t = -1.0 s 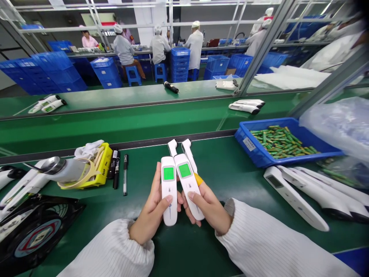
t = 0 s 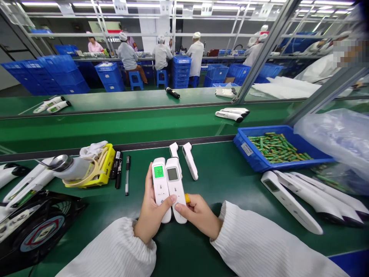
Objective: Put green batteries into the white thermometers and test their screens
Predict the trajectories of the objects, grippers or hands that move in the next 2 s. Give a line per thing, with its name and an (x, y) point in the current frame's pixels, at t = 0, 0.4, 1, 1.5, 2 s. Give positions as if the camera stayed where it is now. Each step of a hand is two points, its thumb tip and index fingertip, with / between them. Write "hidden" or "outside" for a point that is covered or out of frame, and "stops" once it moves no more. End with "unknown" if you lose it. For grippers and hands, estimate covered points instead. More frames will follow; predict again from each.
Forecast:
white infrared thermometer: (161, 189) (165, 191) (168, 189) (172, 188) (171, 190)
white infrared thermometer: (176, 189) (180, 191) (183, 190) (187, 188) (185, 191)
left hand: (175, 191)/(153, 164) (179, 194)/(156, 166) (181, 193)/(160, 164) (171, 187)/(163, 164) (171, 188)/(163, 165)
right hand: (174, 203)/(169, 207) (167, 215)/(160, 202) (165, 213)/(162, 203) (171, 211)/(165, 196) (169, 213)/(163, 198)

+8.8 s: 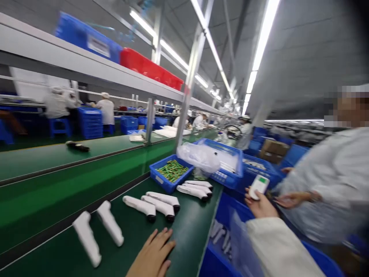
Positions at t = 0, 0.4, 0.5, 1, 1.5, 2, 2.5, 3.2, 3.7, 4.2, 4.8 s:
white infrared thermometer: (258, 187) (271, 194) (274, 195) (286, 191) hidden hidden hidden hidden hidden hidden hidden
white infrared thermometer: (140, 206) (140, 206) (140, 206) (140, 206) (169, 215) (150, 212) (98, 227) (64, 267) (52, 256) (103, 227) (148, 211)
pair of green batteries: hidden hidden hidden hidden hidden hidden (153, 173) outside (90, 273) (119, 250) (150, 222)
left hand: (167, 257)/(180, 243) (158, 216)/(156, 198) (159, 209)/(154, 193) (179, 214)/(179, 201) (173, 230)/(179, 224) (153, 216)/(145, 198) (79, 197)/(99, 185) outside/(36, 247) outside/(38, 199) (104, 199)/(110, 197) (153, 188)/(150, 187)
right hand: (251, 189)/(252, 187) (266, 193)/(262, 194) (271, 193)/(266, 194) (276, 183)/(271, 186) (168, 173)/(169, 172) (164, 171)/(165, 171) (154, 164)/(152, 166) outside (111, 264)/(96, 273) outside/(122, 252) (164, 179)/(164, 174)

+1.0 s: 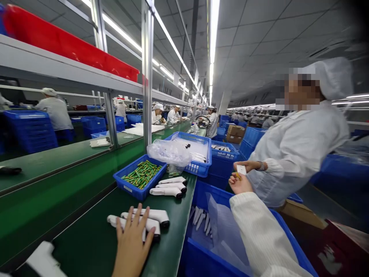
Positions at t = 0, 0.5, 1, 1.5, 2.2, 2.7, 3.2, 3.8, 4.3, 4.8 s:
white infrared thermometer: (134, 225) (135, 231) (106, 241) outside hidden hidden hidden (95, 245) outside hidden
pair of green batteries: hidden hidden hidden (85, 199) hidden hidden hidden (89, 270) outside hidden
left hand: (148, 225)/(148, 208) (140, 249)/(148, 236) (107, 246)/(97, 224) outside unknown
right hand: (234, 165)/(231, 169) (135, 179)/(136, 177) (131, 178)/(132, 177) (91, 184)/(96, 183) unknown

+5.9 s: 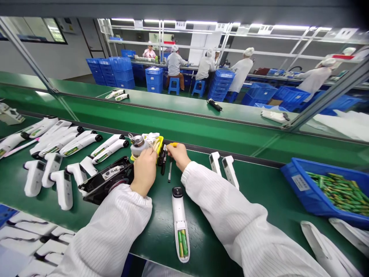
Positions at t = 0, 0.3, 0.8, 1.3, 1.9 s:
white infrared thermometer: (180, 223) (180, 223) (217, 248) outside outside
pair of green batteries: (183, 243) (183, 243) outside outside outside
small piece of masking tape: hidden (182, 164) (220, 203) (305, 238) outside
left hand: (155, 155)/(158, 156) (175, 187)/(174, 174) (216, 218)/(214, 199) (296, 263)/(292, 238) outside
right hand: (166, 148)/(165, 150) (180, 162)/(180, 163) (220, 200)/(219, 198) (304, 245)/(308, 235) unknown

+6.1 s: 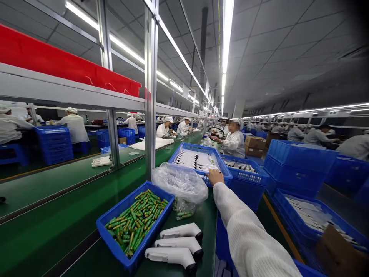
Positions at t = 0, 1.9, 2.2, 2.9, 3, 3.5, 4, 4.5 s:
right hand: (207, 175)/(210, 172) (203, 179)/(207, 178) (206, 185)/(208, 182) (117, 234)/(121, 229) (117, 229)/(120, 225) unknown

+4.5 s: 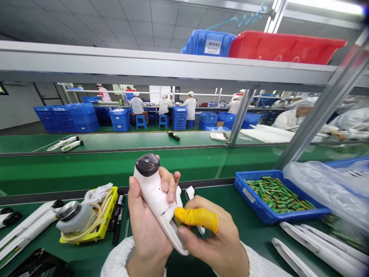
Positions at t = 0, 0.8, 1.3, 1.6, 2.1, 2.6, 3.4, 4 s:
white infrared thermometer: (160, 204) (153, 190) (175, 183) (164, 187) (164, 219) (181, 217) (181, 217) hidden
pair of green batteries: (178, 222) (174, 211) (181, 205) (165, 204) (167, 231) (169, 232) hidden hidden
white infrared thermometer: (301, 273) (301, 273) (301, 273) (301, 273) (301, 273) outside (219, 186) (201, 190)
pair of green batteries: hidden hidden hidden hidden hidden hidden (274, 186) (259, 214)
left hand: (130, 173)/(158, 163) (124, 166)/(154, 154) (172, 162)/(172, 156) (169, 168)/(166, 163) (169, 197)/(165, 198) outside (235, 173)/(238, 177) (195, 167)/(202, 165)
right hand: (179, 225)/(178, 225) (176, 231)/(176, 222) (188, 204)/(187, 200) (267, 189)/(264, 190) (257, 195)/(261, 197) (261, 189)/(263, 194) (271, 179)/(265, 177) (242, 212)/(235, 202)

